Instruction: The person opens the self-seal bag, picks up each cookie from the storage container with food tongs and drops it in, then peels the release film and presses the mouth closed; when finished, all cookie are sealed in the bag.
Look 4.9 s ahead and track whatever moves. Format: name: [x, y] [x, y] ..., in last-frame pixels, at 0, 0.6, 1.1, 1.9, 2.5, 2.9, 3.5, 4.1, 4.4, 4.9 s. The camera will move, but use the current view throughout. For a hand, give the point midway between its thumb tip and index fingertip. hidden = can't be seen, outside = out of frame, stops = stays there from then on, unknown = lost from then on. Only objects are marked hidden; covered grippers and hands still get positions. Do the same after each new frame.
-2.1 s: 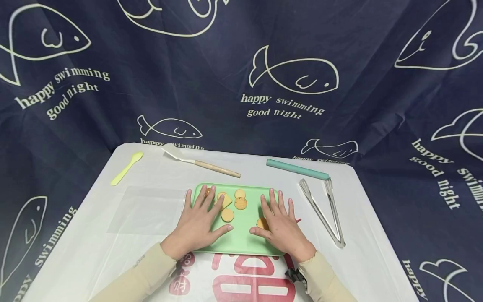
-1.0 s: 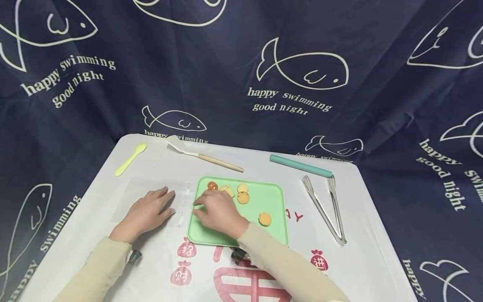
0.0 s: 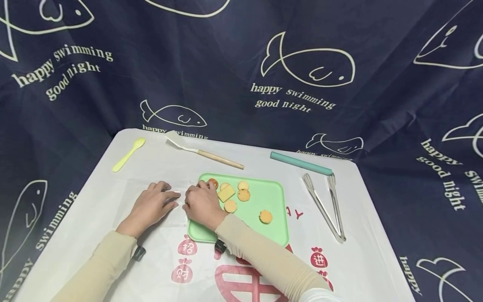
clear self-seal plastic bag: [157, 201] [157, 203] [158, 201] [159, 200] [162, 198] [164, 198] [158, 198] [162, 197] [166, 197] [169, 196]
metal food tongs: [328, 207] [328, 207] [328, 207] [328, 207] [328, 206] [327, 208] [315, 203] [303, 215] [302, 219] [303, 215]
left hand: [180, 201] [181, 204] [176, 197] [178, 196] [178, 194] [178, 194] [173, 193] [179, 193] [182, 193] [183, 194]
right hand: [189, 207] [189, 207] [190, 208] [191, 204] [334, 195] [335, 211] [319, 201] [305, 218] [302, 220] [304, 217]

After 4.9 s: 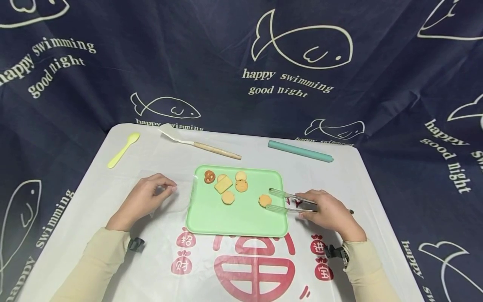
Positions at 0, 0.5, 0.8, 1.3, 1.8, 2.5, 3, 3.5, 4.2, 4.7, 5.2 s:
metal food tongs: [302, 205] [297, 204] [288, 203] [239, 194] [219, 190] [223, 192] [274, 191] [272, 192] [275, 195] [271, 192] [283, 200]
round golden cookie: [265, 200] [262, 201] [252, 200] [204, 195] [186, 195] [180, 198] stops
round golden cookie: [241, 186] [241, 186] [241, 186] [241, 186] [241, 186] [241, 186] [241, 186] [241, 186] [240, 190] [241, 192] [245, 196]
right hand: [302, 207] [294, 207] [285, 206] [238, 196] [217, 193] [223, 195] [272, 191] [270, 193] [275, 197] [268, 192] [280, 199]

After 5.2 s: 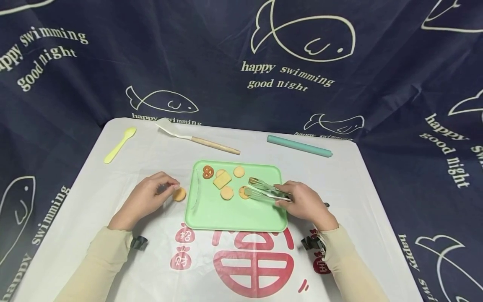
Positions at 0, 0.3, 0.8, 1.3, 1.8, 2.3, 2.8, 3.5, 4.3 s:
metal food tongs: [282, 195] [282, 198] [281, 201] [278, 198] [241, 191] [214, 187] [205, 189] [263, 179] [271, 179]
round golden cookie: [244, 192] [246, 195] [246, 196] [243, 193] [206, 192] [182, 190] [179, 192] hidden hidden
right hand: [279, 194] [280, 198] [278, 201] [276, 198] [240, 192] [213, 188] [204, 191] [259, 180] [268, 177]

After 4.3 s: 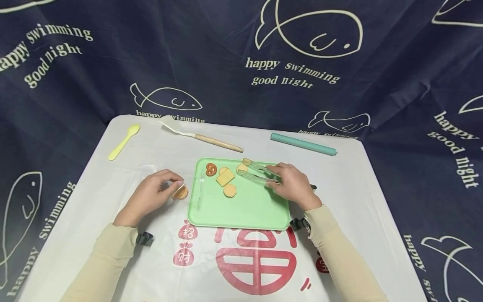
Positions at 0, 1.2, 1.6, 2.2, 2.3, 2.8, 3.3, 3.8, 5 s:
metal food tongs: [274, 177] [280, 181] [281, 188] [275, 180] [275, 181] [281, 184] [281, 183] [257, 181] [253, 184]
round pale cookie: [242, 169] [244, 174] [243, 175] [242, 175] [242, 175] [246, 178] [245, 178] [223, 179] [186, 190]
right hand: [271, 176] [277, 181] [278, 187] [272, 180] [273, 181] [277, 184] [275, 182] [254, 181] [249, 184]

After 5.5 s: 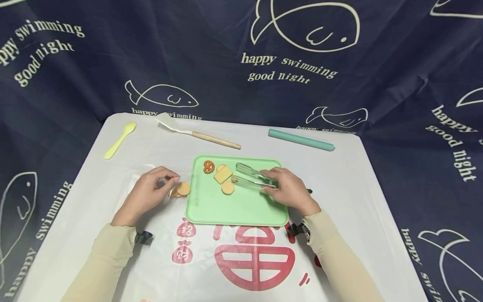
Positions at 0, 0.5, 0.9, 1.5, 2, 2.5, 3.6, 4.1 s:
metal food tongs: [269, 180] [259, 186] [262, 190] [262, 189] [270, 195] [268, 190] [262, 191] [260, 192]
right hand: [265, 181] [254, 188] [259, 193] [258, 192] [266, 197] [263, 194] [258, 193] [256, 192]

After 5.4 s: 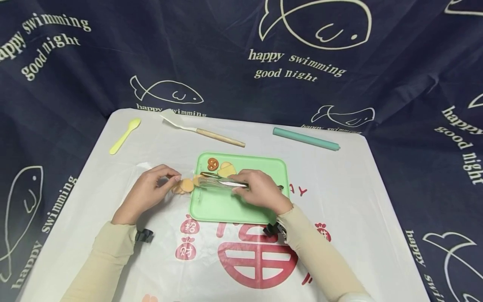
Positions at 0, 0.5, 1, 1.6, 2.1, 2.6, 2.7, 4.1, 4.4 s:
metal food tongs: [238, 183] [210, 180] [206, 182] [261, 171] [266, 180] [257, 177] [257, 177] [258, 186] [254, 183]
round golden cookie: [198, 180] hidden hidden [187, 186] stops
square yellow cracker: [227, 171] [227, 171] [227, 171] [227, 171] [225, 171] [224, 173] [223, 174] [221, 188] [220, 188]
right hand: [234, 185] [208, 185] [205, 186] [256, 173] [261, 182] [252, 178] [252, 179] [256, 188] [252, 185]

